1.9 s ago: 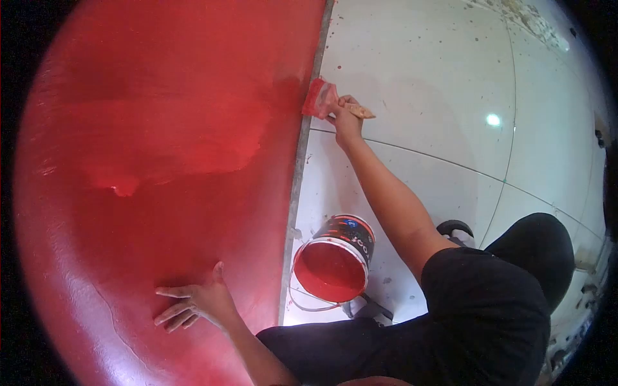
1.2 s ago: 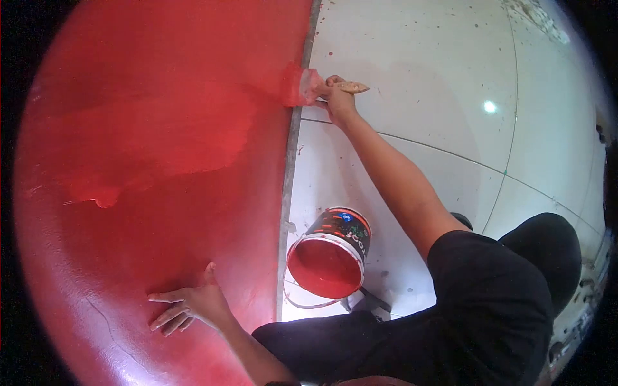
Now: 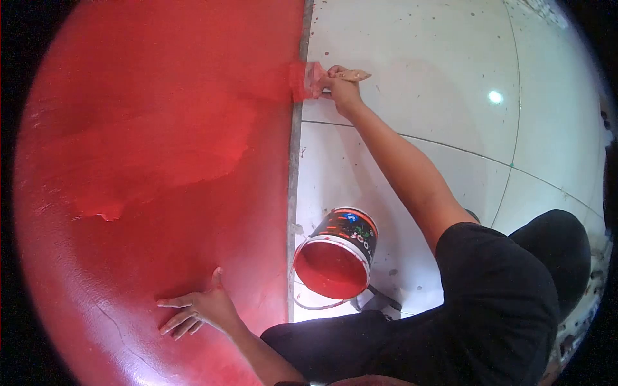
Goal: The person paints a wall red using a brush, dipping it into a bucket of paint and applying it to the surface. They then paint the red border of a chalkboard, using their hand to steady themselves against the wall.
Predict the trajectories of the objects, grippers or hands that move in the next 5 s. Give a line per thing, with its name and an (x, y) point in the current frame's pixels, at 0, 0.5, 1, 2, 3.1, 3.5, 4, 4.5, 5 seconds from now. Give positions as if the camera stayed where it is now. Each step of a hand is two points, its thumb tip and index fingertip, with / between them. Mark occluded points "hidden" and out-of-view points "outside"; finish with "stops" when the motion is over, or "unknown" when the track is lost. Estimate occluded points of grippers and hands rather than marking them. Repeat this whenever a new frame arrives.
wide paintbrush with wooden handle: (319, 80) (311, 78) (315, 76) (318, 105) (309, 130) (185, 132) (318, 130) (246, 125) (319, 125)
left hand: (221, 264)/(157, 303) (220, 266)/(158, 304) (216, 266)/(157, 305) (216, 268)/(155, 304) (213, 272)/(155, 304) (214, 273)/(155, 302) (213, 273)/(155, 302) (213, 270)/(155, 302) (214, 267)/(157, 303)
right hand: (320, 82)/(332, 76) (308, 79)/(319, 73) (314, 74)/(326, 69) (314, 99)/(326, 96) (309, 133)/(316, 128) (194, 139)/(225, 124) (321, 135)/(333, 129) (258, 128)/(283, 122) (323, 128)/(336, 124)

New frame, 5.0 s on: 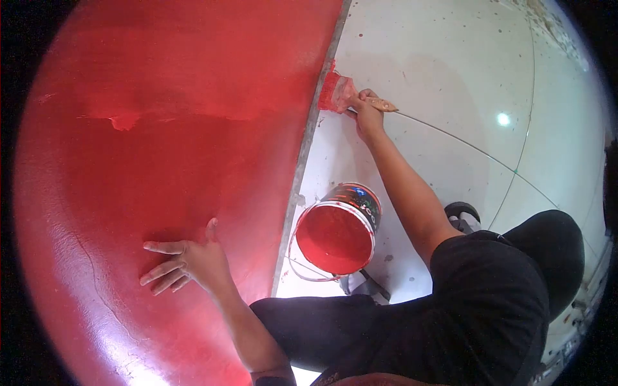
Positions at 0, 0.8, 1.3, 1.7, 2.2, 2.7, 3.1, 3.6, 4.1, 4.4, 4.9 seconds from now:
wide paintbrush with wooden handle: (346, 96) (339, 85) (317, 77) (301, 92) (337, 108) (354, 54) (326, 74) (343, 76) (330, 113) (290, 97) (321, 132)
bucket of red paint: (338, 231) (338, 231) (338, 231) (338, 231) (338, 231) (338, 231) (338, 231) (338, 231) (338, 231) (338, 231) (335, 247)
right hand: (349, 99)/(362, 97) (340, 87)/(353, 86) (317, 78)/(333, 78) (303, 93)/(321, 91) (341, 110)/(353, 109) (360, 56)/(377, 60) (328, 72)/(337, 70) (345, 73)/(355, 70) (328, 114)/(340, 112) (307, 108)/(329, 107) (322, 131)/(336, 134)

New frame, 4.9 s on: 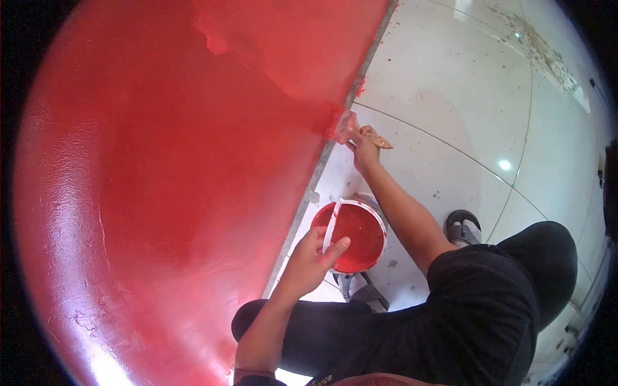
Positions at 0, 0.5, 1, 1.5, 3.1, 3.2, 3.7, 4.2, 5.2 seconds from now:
wide paintbrush with wooden handle: (350, 129) (326, 99) outside (335, 118) outside outside outside (334, 65) (367, 103)
left hand: (346, 241)/(337, 234) (319, 227)/(301, 206) (236, 241)/(216, 211) (218, 244)/(206, 226) (225, 256)/(141, 241) (225, 260)/(140, 249) (236, 259)/(153, 243) (247, 240)/(159, 224) (313, 251)/(276, 210)
right hand: (351, 129)/(362, 133) (331, 101)/(340, 101) outside (331, 106)/(342, 108) outside unknown

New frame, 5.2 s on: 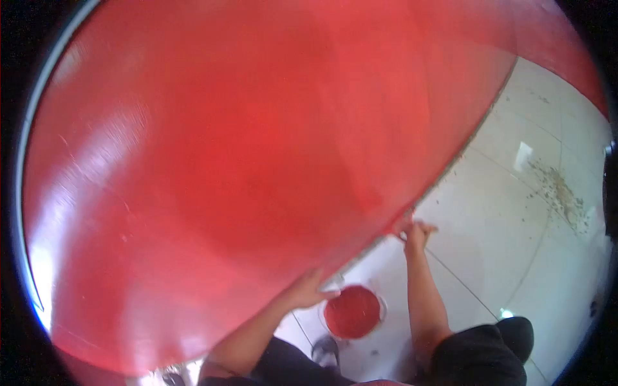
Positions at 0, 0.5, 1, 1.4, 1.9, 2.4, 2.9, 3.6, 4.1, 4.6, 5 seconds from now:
wide paintbrush with wooden handle: (408, 227) (400, 230) (407, 249) (343, 261) (310, 293) (315, 288) (330, 281) (365, 215) (385, 252) (378, 221) (380, 240)
bucket of red paint: (352, 311) (351, 311) (339, 301) (321, 300) (320, 302) (317, 301) (322, 301) stops
left hand: (339, 293)/(327, 262) (331, 306)/(325, 289) (324, 288)/(323, 297) (300, 294)/(301, 299) (286, 295)/(284, 291) (285, 285)/(285, 283) (295, 295)/(294, 289) (286, 270)/(283, 258) (284, 263)/(261, 233) (279, 261)/(264, 229) (280, 260)/(266, 229)
right hand: (412, 222)/(414, 220) (407, 228)/(412, 225) (411, 249)/(418, 246) (350, 258)/(353, 251) (315, 298)/(312, 298) (321, 296)/(317, 294) (336, 287)/(336, 282) (374, 224)/(381, 230) (387, 255)/(393, 258) (379, 225)/(388, 230) (381, 242)/(388, 247)

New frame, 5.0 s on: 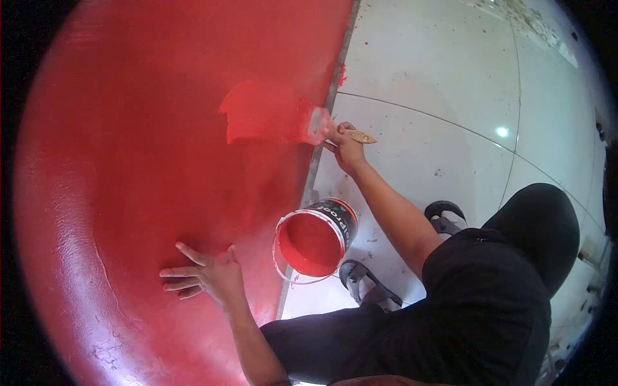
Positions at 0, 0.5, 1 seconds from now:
wide paintbrush with wooden handle: (323, 127) (342, 128) (343, 89)
right hand: (327, 129)/(340, 130) (344, 131)/(354, 131) (356, 99)/(368, 104)

